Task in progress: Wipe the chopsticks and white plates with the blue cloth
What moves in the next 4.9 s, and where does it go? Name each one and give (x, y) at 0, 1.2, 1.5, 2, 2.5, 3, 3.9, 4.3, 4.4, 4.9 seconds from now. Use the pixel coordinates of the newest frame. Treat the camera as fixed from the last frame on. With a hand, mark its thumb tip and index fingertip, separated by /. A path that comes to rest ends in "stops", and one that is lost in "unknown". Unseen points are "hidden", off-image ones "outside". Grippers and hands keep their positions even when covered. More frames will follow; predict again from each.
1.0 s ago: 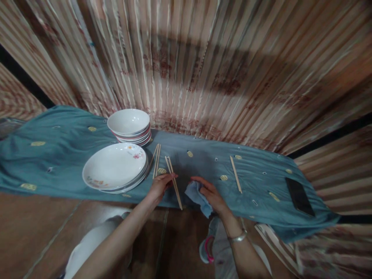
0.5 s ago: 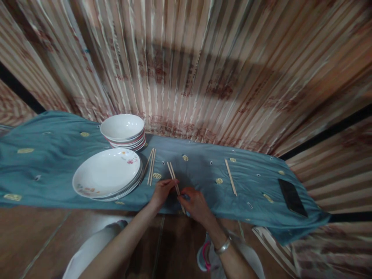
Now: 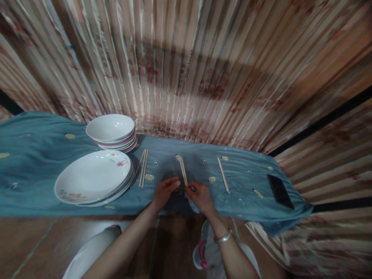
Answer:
blue cloth: (193, 203) (205, 185) (183, 188) (180, 184) (181, 183) (181, 183) (187, 171) (179, 173) (176, 175) (174, 175)
pair of wooden chopsticks: (185, 178) (219, 174) stops
pair of wooden chopsticks: (144, 168) (144, 168) (146, 167) (165, 169) (169, 163) (175, 163) (177, 161) (177, 163) (176, 164) (175, 166)
left hand: (180, 182)/(179, 180) (150, 187)/(156, 177) (151, 183)/(154, 172) (152, 182)/(161, 174) (160, 175)/(162, 178) (169, 179)/(169, 180) (173, 176)/(176, 177) (171, 178)/(172, 185) (170, 179)/(170, 188) (168, 180)/(171, 184)
right hand: (187, 187)/(185, 189) (209, 172)/(205, 172) (187, 178)/(185, 173) (188, 179)/(185, 178) (189, 176)/(186, 178) (183, 177)/(184, 176) (191, 168)/(190, 170) (183, 170)/(181, 173) (179, 173)/(178, 173) (177, 172)/(175, 172)

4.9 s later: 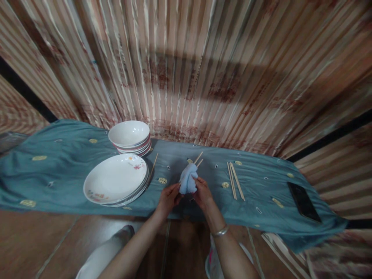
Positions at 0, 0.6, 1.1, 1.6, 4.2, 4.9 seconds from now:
blue cloth: (188, 179) (199, 180) hidden hidden (197, 176) (187, 182)
pair of wooden chopsticks: (191, 170) (197, 184) (190, 182) (194, 178) (191, 182) (189, 181)
left hand: (183, 184)/(185, 188) (188, 196)/(189, 204) (183, 195)/(183, 202) (182, 196)/(181, 197) (179, 195)/(178, 201) (179, 195)/(177, 201)
right hand: (191, 176)/(189, 176) (201, 178)/(202, 180) unknown

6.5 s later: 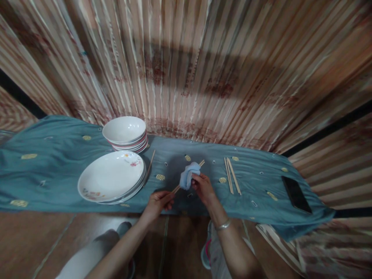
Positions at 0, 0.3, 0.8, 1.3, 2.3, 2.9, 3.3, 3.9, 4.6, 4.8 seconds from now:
blue cloth: (189, 175) (199, 170) (187, 176) (176, 185) (173, 210) (178, 229) (178, 213) (178, 216) (190, 184) (190, 183)
pair of wooden chopsticks: (186, 180) (187, 182) (185, 179) (182, 175) (171, 203) (172, 200) (178, 205) (179, 205) (192, 181) (193, 180)
left hand: (176, 194)/(174, 198) (175, 195)/(174, 200) (174, 192)/(173, 201) (173, 191)/(171, 201) (172, 185)/(172, 189) (174, 183)/(171, 189) (181, 187)/(176, 194) (181, 186)/(180, 191) (188, 199)/(185, 202) (188, 197)/(184, 201)
right hand: (191, 175)/(193, 176) (200, 169)/(202, 171) (188, 176)/(190, 178) (179, 183)/(180, 184) (172, 205)/(174, 208) (178, 221)/(180, 224) (178, 206)/(181, 211) (177, 211)/(180, 213) (192, 181)/(193, 182) (193, 179)/(194, 181)

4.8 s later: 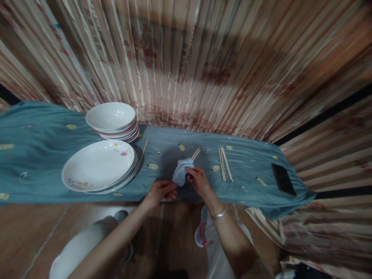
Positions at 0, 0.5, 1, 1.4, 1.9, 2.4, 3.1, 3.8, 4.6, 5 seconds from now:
blue cloth: (183, 171) (201, 160) (207, 163) (193, 178) (195, 184) (213, 178) (205, 174) (196, 170) (191, 167) (185, 165)
pair of wooden chopsticks: (185, 169) (188, 176) (183, 162) (188, 159) (197, 157) (212, 160) (217, 163) stops
single wooden chopstick: (142, 155) (142, 155) (142, 155) (142, 155) (142, 155) (142, 155) (142, 156) (150, 155) (172, 162) (181, 156)
left hand: (180, 185)/(177, 189) (180, 189)/(176, 192) (177, 179)/(175, 182) (183, 176)/(182, 179) (192, 175)/(189, 178) (190, 176)/(188, 175) (157, 175)/(156, 163) (158, 174)/(161, 162) (161, 168)/(165, 168) (172, 170)/(170, 170)
right hand: (186, 168)/(187, 170) (205, 158)/(206, 161) (211, 163)/(212, 162) (192, 166)/(189, 170) (189, 167)/(189, 173) (209, 167)/(210, 172) (218, 163)/(220, 165) (196, 159)/(193, 158) (196, 166)/(196, 170) (189, 163)/(189, 164)

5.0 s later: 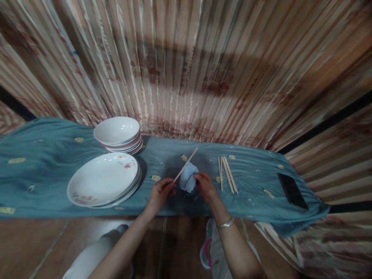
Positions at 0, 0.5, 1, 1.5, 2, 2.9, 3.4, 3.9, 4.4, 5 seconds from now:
blue cloth: (188, 177) (176, 175) (177, 178) (196, 166) (201, 164) (176, 181) (202, 166) (182, 178) (178, 180) (200, 168)
single wooden chopstick: (184, 167) (180, 166) (181, 171) (186, 182) (187, 182) (183, 172) (186, 184) (187, 174) (185, 174) (185, 183)
left hand: (175, 182)/(173, 182) (173, 183)/(174, 186) (173, 190)/(174, 196) (179, 194)/(179, 201) (177, 195)/(176, 200) (174, 189)/(173, 196) (176, 195)/(173, 199) (175, 190)/(174, 197) stops
right hand: (193, 175)/(192, 175) (180, 180)/(180, 177) (178, 178)/(178, 180) (197, 165)/(199, 169) (203, 164)/(205, 167) (178, 180)/(178, 182) (204, 166)/(206, 171) (183, 178)/(184, 180) (179, 181)/(180, 182) (202, 168)/(204, 172)

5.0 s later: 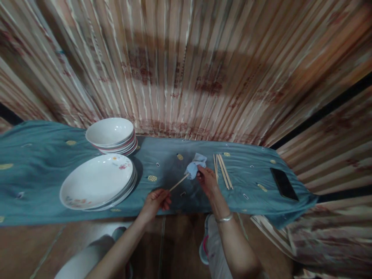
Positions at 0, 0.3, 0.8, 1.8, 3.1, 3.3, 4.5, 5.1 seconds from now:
blue cloth: (195, 166) (181, 175) (179, 179) (174, 188) (190, 189) (198, 188) (216, 201) (224, 196)
single wooden chopstick: (181, 181) (183, 175) (185, 172) (182, 175) (199, 172) (208, 172) (195, 186) (217, 177)
left hand: (171, 191)/(169, 197) (172, 188)/(171, 196) (174, 190)/(172, 194) (172, 196)/(171, 200) (192, 200)/(188, 203) (189, 193)/(187, 190) (199, 184)/(196, 182) (208, 185)/(205, 182)
right hand: (197, 166)/(199, 169) (183, 174)/(184, 177) (181, 178)/(181, 179) (175, 188)/(176, 189) (193, 187)/(193, 190) (199, 188)/(198, 190) (217, 194)/(211, 187) (217, 184)/(215, 187)

